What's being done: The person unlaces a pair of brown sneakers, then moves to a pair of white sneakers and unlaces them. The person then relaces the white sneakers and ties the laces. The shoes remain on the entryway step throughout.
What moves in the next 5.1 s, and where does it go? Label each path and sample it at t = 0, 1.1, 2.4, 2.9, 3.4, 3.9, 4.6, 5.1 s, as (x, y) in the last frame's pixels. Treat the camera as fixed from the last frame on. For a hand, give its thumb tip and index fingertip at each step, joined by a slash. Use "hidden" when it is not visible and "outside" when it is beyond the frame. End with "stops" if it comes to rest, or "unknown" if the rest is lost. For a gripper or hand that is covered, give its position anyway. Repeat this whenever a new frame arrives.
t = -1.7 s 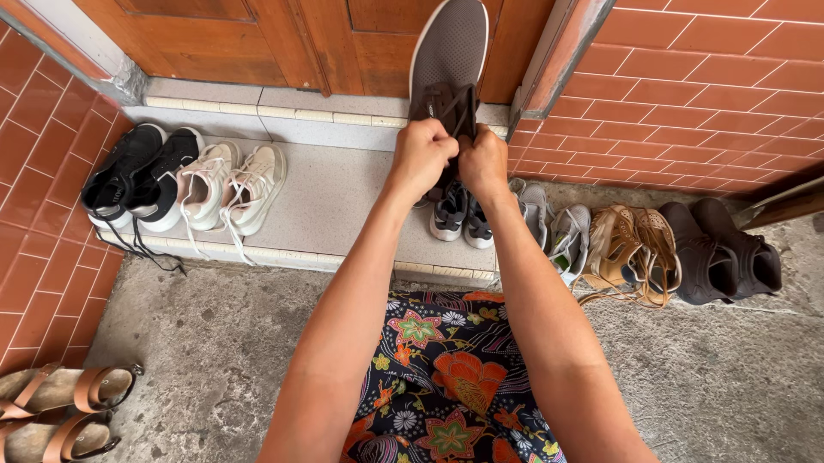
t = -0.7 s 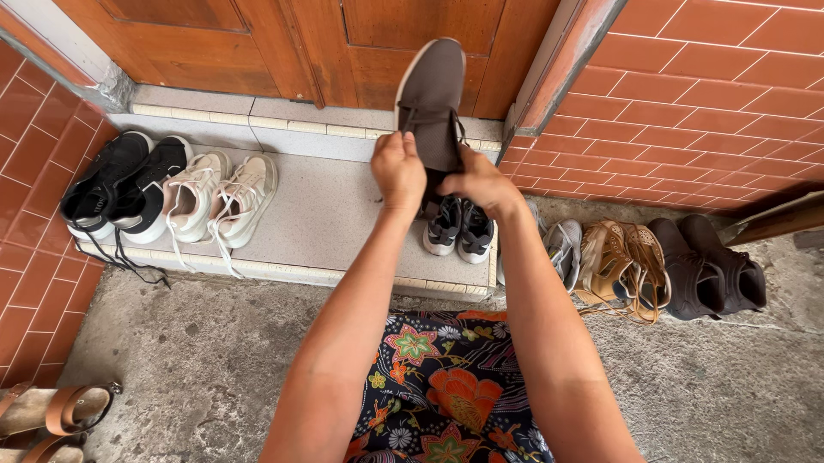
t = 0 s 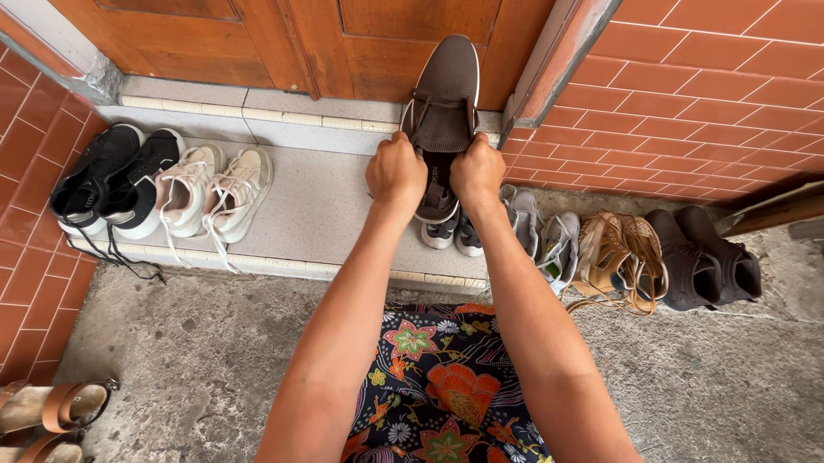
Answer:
brown knit sneaker: (442, 123) (429, 146) (426, 129) (433, 136) (422, 88) (406, 85) (439, 94) (452, 102)
dark brown shoelace: (435, 105) (404, 83) (386, 97) (345, 113) (409, 93) (391, 103) (428, 105) (436, 110)
left hand: (416, 151)/(403, 147) (365, 17)/(381, 53) (372, 50)/(382, 70) (273, 126)/(302, 130) (427, 119)/(394, 121) (398, 109)/(389, 129) (420, 113)/(408, 123) (426, 117)/(410, 123)
right hand: (469, 155)/(475, 146) (455, 165)/(458, 161) (450, 162)/(452, 152) (455, 160)/(458, 154) (450, 151)/(459, 118) (464, 116)/(458, 86) (469, 106)/(463, 104) (458, 118)/(454, 110)

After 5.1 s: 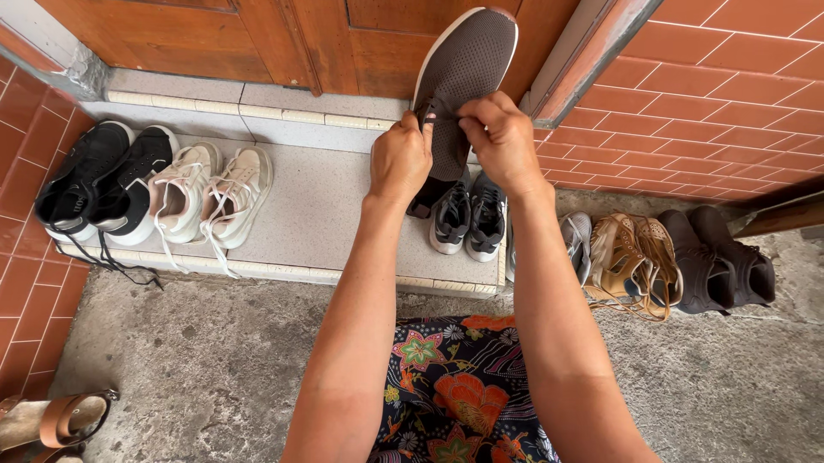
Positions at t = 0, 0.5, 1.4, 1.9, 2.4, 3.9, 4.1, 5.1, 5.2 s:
brown knit sneaker: (457, 103) (456, 104) (452, 111) (434, 136) (380, 156) (384, 119) (385, 123) (389, 130) (388, 129)
dark brown shoelace: (442, 113) (443, 112) (437, 110) (418, 129) (369, 156) (355, 139) (360, 149) (388, 140) (384, 138)
left hand: (430, 120)/(413, 126) (431, 122)/(413, 125) (432, 125)/(416, 134) (414, 139)/(403, 147) (369, 167)/(363, 176) (384, 139)/(384, 124) (392, 139)/(393, 132) (389, 141)/(389, 145) (389, 141)/(388, 144)
right hand: (465, 122)/(462, 113) (477, 127)/(473, 115) (469, 129)/(466, 116) (454, 138)/(452, 140) (398, 159)/(392, 151) (408, 132)/(412, 131) stops

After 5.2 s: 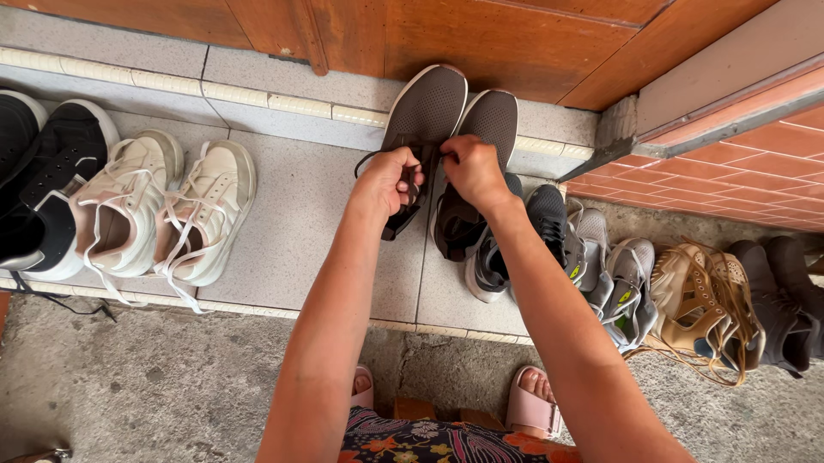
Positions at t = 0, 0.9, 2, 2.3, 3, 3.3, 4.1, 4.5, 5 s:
brown knit sneaker: (417, 145) (420, 144) (426, 158) (441, 157) (438, 166) stops
dark brown shoelace: (409, 157) (406, 148) (413, 160) (409, 173) (399, 188) (454, 244) (418, 240) (432, 175) (426, 164)
left hand: (417, 161)/(415, 167) (418, 160)/(417, 170) (392, 210)/(383, 189) (408, 218)/(398, 194) (375, 192)/(376, 197) (476, 345)/(475, 342) (424, 187)/(430, 204) (447, 220)/(442, 223) (380, 146)/(389, 150)
right hand: (448, 156)/(445, 146) (441, 158)/(451, 161) (443, 189)/(451, 183) (461, 184)/(469, 181) (462, 182)/(458, 195) (428, 163)/(416, 187) (402, 289)/(407, 286) (431, 189)/(435, 196) (503, 175)/(506, 184)

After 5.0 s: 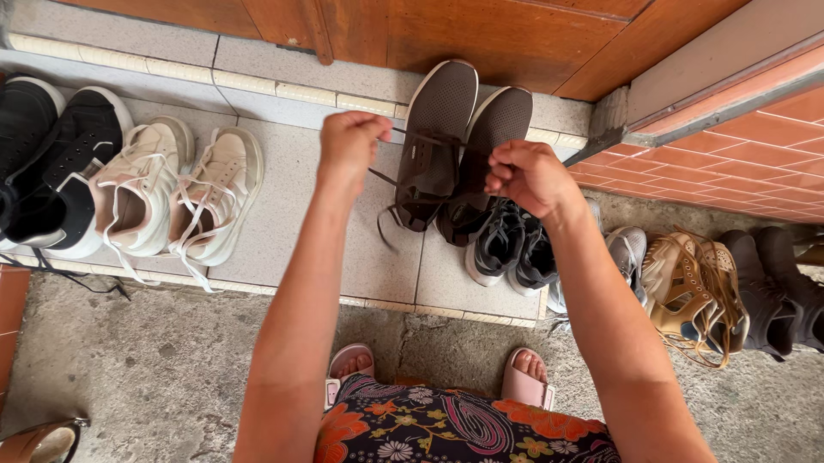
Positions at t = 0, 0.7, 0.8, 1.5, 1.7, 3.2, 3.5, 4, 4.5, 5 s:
dark brown shoelace: (425, 141) (438, 141) (435, 143) (396, 170) (393, 171) (394, 167) (394, 169) (393, 171) (433, 148) (368, 171)
left hand: (381, 123)/(390, 127) (254, 127)/(250, 120) (262, 129)/(239, 129) (476, 139)/(484, 147) (471, 148)/(473, 151) (439, 162)/(443, 155) (441, 163)/(445, 152) (440, 164)/(441, 151) (403, 156)/(410, 150) (207, 162)/(217, 167)
right hand: (498, 153)/(501, 161) (659, 196)/(649, 191) (670, 187)/(662, 180) (515, 147)/(510, 138) (496, 168)/(487, 166) (462, 161)/(462, 158) (459, 161)/(459, 159) (455, 161)/(455, 158) (414, 200)/(432, 208) (424, 201)/(434, 207)

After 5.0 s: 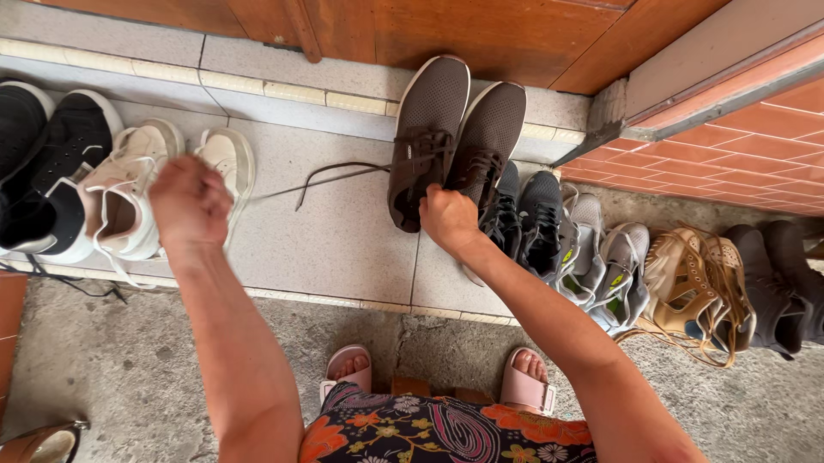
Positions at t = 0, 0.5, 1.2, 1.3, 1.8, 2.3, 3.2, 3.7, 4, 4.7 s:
dark brown shoelace: (367, 168) (368, 171) (425, 142) (429, 142) (413, 144) (395, 162) (398, 148) (391, 141) (371, 181) (411, 181)
left hand: (200, 161)/(211, 166) (226, 177)/(208, 186) (426, 167)/(422, 164) (425, 168)/(417, 165) (395, 166)/(386, 154) (388, 177)/(388, 184) (391, 147)/(391, 151) (365, 121)/(367, 118) (320, 116)/(316, 104) (406, 171)/(401, 182)
right hand: (425, 199)/(435, 205) (426, 199)/(435, 205) (424, 201)/(432, 206) (424, 200)/(433, 205) (424, 198)/(434, 204) (425, 201)/(433, 205) (421, 200)/(430, 202) (367, 196)/(370, 161) (399, 220)/(399, 231) (432, 189)/(429, 185)

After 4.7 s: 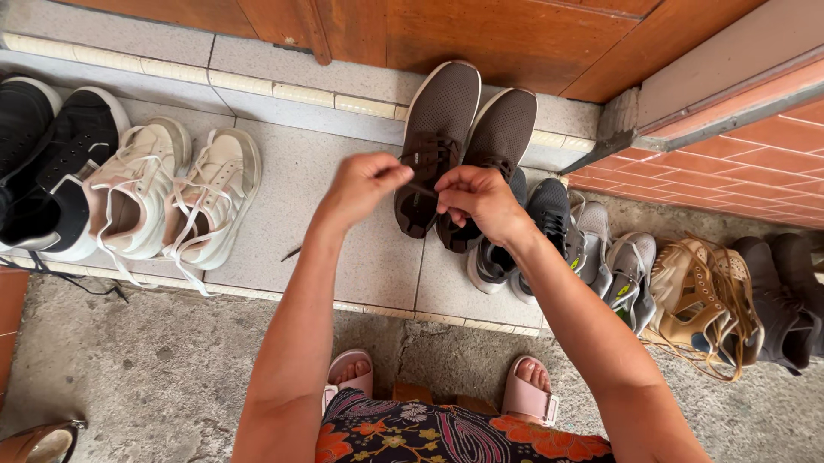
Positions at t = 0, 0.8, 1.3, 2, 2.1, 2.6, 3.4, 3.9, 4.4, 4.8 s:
dark brown shoelace: (420, 185) (425, 163) (427, 158) (425, 156) (426, 157) (424, 153) (425, 146) (521, 150) (435, 153) (448, 163)
left hand: (415, 176)/(409, 187) (423, 153)/(422, 155) (420, 145)/(422, 147) (418, 150)/(416, 155) (415, 151)/(417, 156) (419, 150)/(415, 135) (425, 177)/(404, 136) (430, 180)/(395, 131) (419, 173)/(413, 148) (424, 176)/(414, 163)
right hand: (440, 194)/(437, 190) (437, 170)/(439, 150) (437, 169)/(440, 148) (434, 155)/(426, 150) (433, 161)/(425, 154) (428, 153)/(425, 151) (450, 140)/(453, 144) (748, 186)/(744, 181) (446, 160)/(453, 153) (491, 193)/(489, 193)

